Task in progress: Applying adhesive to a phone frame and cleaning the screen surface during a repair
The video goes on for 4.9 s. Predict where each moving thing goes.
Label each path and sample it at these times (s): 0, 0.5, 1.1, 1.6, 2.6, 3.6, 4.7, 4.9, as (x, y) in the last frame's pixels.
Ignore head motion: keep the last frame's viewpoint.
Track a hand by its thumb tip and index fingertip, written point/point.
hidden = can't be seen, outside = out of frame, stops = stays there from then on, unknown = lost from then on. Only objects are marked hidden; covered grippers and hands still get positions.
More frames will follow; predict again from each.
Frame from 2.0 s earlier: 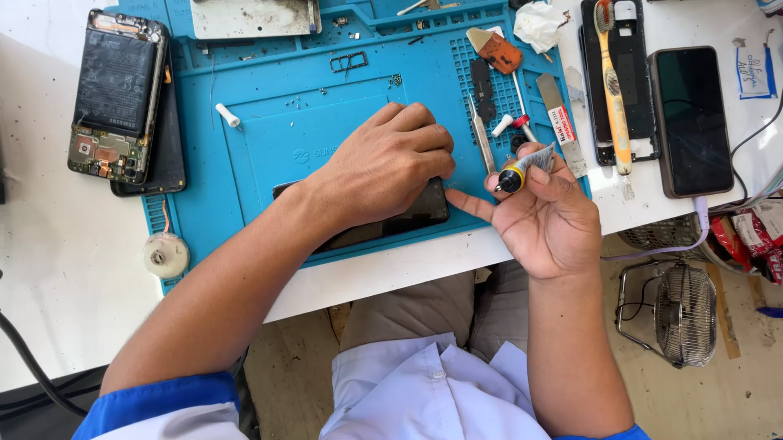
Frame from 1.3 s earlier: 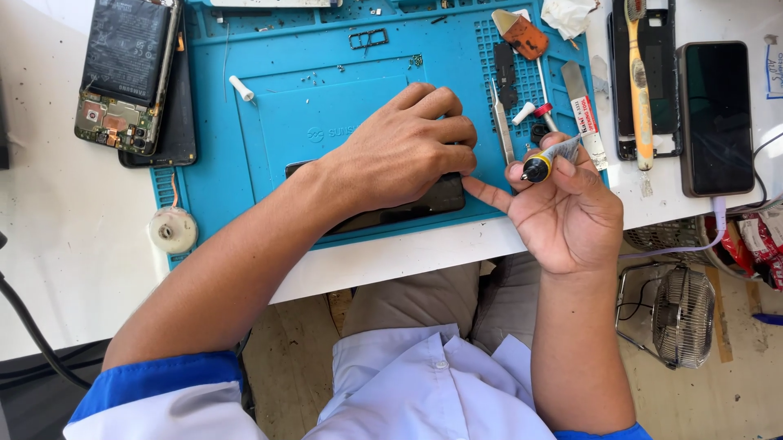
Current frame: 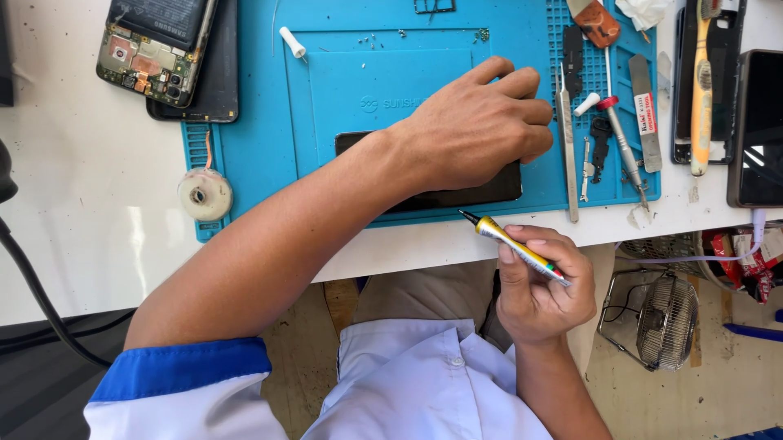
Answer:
silver and yellow glue tube: (517, 249) (509, 245) (519, 245) (524, 244) (517, 245) (528, 244) (534, 245) (542, 245)
right hand: (508, 247)/(533, 247) (499, 243)/(521, 241) (508, 241)/(529, 240) (511, 237)/(532, 240) (506, 240)/(528, 236) (516, 236)/(537, 236) (521, 237)/(542, 235) (528, 237)/(548, 235)

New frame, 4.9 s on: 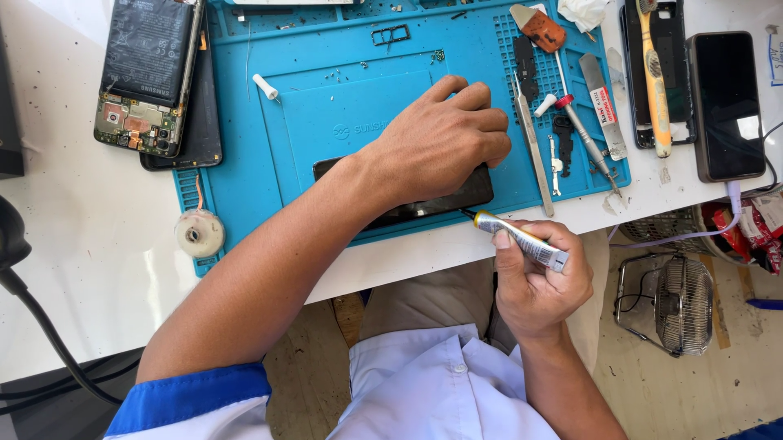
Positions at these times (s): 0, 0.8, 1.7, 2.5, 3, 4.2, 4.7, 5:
silver and yellow glue tube: (519, 241) (530, 238) (544, 237) (541, 237) (546, 237) (558, 227) (566, 216) (565, 214)
black smartphone with glossy screen: (405, 191) (406, 191) (406, 192) (405, 193) (405, 193) (409, 196) (428, 192) (437, 187)
left hand: (488, 148)/(482, 164) (497, 149)/(483, 162) (493, 148)/(482, 162) (495, 150)/(484, 162) (495, 151)/(483, 163) (498, 146)/(489, 158) (497, 146)/(500, 158) (502, 143)/(499, 158)
right hand: (504, 235)/(524, 230) (516, 232)/(537, 229) (529, 228)/(550, 228) (525, 230)/(546, 227) (530, 229)/(550, 227) (544, 220)/(564, 217) (555, 216)/(572, 207) (554, 215)/(567, 205)

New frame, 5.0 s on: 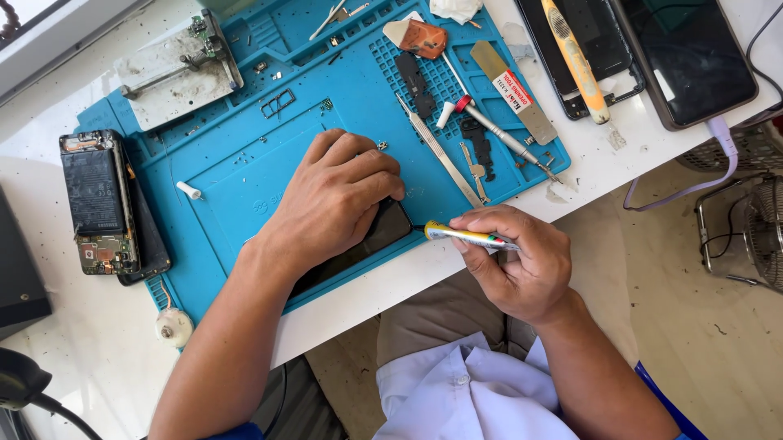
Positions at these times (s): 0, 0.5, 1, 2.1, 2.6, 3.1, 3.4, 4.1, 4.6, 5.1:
silver and yellow glue tube: (470, 237) (472, 233) (469, 228) (464, 225) (462, 222) (461, 221) (463, 224) (481, 211) (477, 182) (478, 171)
left hand: (390, 181)/(397, 194) (389, 181)/(399, 193) (389, 179)/(399, 191) (390, 179)/(400, 191) (392, 179)/(402, 191) (390, 178)/(401, 192) (391, 180)/(401, 191) (397, 197)/(404, 203) (396, 188)/(390, 196) (403, 192)/(397, 201)
right hand: (459, 241)/(469, 227) (460, 236)/(472, 221) (460, 232)/(470, 218) (455, 229)/(466, 212) (454, 225)/(463, 209) (451, 224)/(460, 208) (456, 226)/(464, 210) (487, 224)/(481, 198) (475, 191)/(468, 169) (476, 178)/(468, 161)

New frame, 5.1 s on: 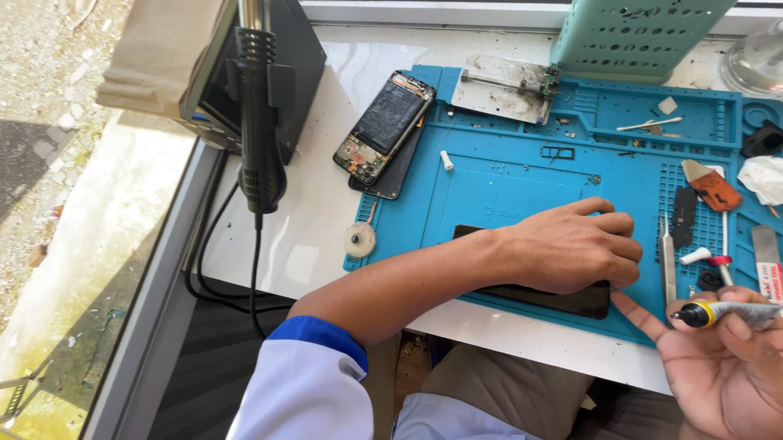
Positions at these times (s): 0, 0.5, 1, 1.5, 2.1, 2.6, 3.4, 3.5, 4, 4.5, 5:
silver and yellow glue tube: (732, 314) (730, 304) (732, 305) (731, 301) (729, 301) (711, 332) (671, 344) (665, 346) (636, 351) (616, 385) (604, 392)
black smartphone with glossy screen: (532, 277) (528, 276) (536, 269) (536, 269) (531, 270) (536, 266) (531, 256) (529, 256) (521, 264) (538, 268) (546, 260)
left hand: (620, 278)/(608, 281) (611, 271)/(624, 277) (608, 188)/(642, 188) (391, 64)/(441, 76) (455, 297)/(486, 240) (440, 277)/(508, 223) (447, 231)/(536, 204) (449, 226)/(539, 201) (484, 208)/(525, 210) (543, 223)/(568, 224) (542, 211)/(609, 230)
right hand: (725, 318)/(725, 300) (736, 314)/(735, 297) (742, 316)/(738, 300) (741, 313)/(744, 303) (737, 311)/(739, 292) (721, 341)/(722, 321) (682, 355)/(685, 342) (676, 355)/(678, 343) (643, 359)/(646, 345) (614, 393)/(625, 381) (604, 401)/(616, 387)

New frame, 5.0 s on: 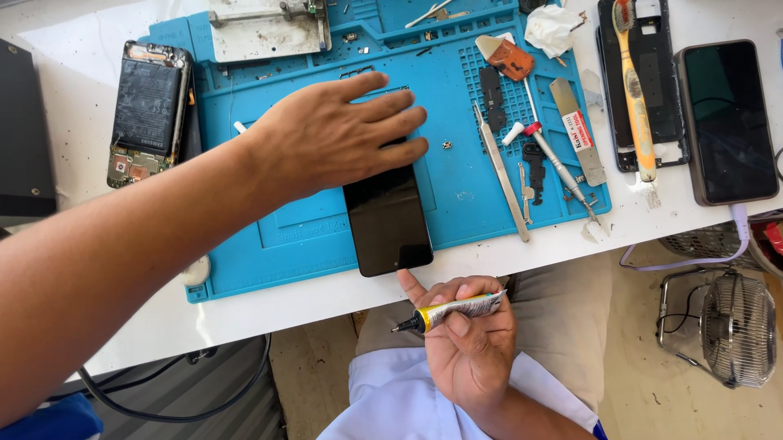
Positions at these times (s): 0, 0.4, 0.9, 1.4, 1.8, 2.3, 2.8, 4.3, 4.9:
silver and yellow glue tube: (455, 310) (453, 308) (451, 306) (453, 304) (457, 304) (520, 261) (482, 211) stops
left hand: (359, 147)/(423, 141) (348, 191)/(375, 75) (379, 224)/(380, 155) (391, 274)/(391, 232) (396, 261)/(378, 256) (398, 254)/(384, 254) (403, 254)/(389, 252) stops
right hand: (456, 320)/(464, 300) (453, 317)/(461, 298) (451, 315)/(460, 296) (454, 314)/(462, 293) (456, 313)/(464, 294) (508, 268)/(530, 257) (469, 213)/(485, 199) stops

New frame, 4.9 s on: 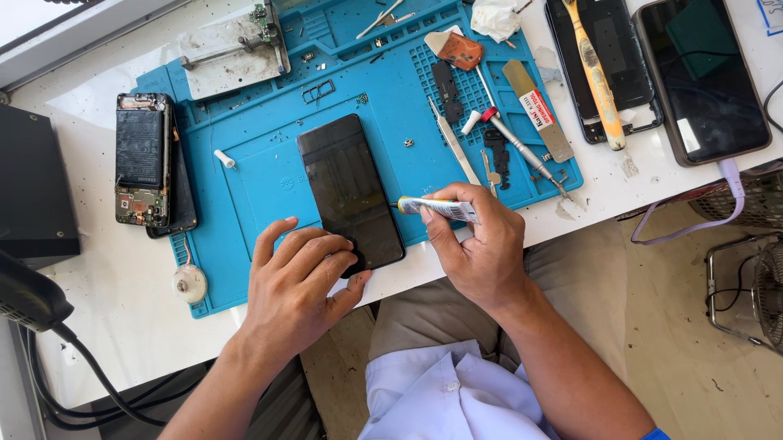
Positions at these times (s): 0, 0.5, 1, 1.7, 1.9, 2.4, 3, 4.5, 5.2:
silver and yellow glue tube: (436, 208) (440, 211) (436, 213) (438, 216) (442, 217) (442, 218) (443, 221) (447, 229) (449, 232)
right hand: (427, 211)/(437, 198) (430, 213)/(442, 200) (428, 214)/(439, 203) (429, 218)/(440, 205) (433, 222)/(444, 208) (431, 221)/(441, 208) (434, 224)/(443, 211) (438, 233)/(448, 222) (438, 237)/(449, 228)

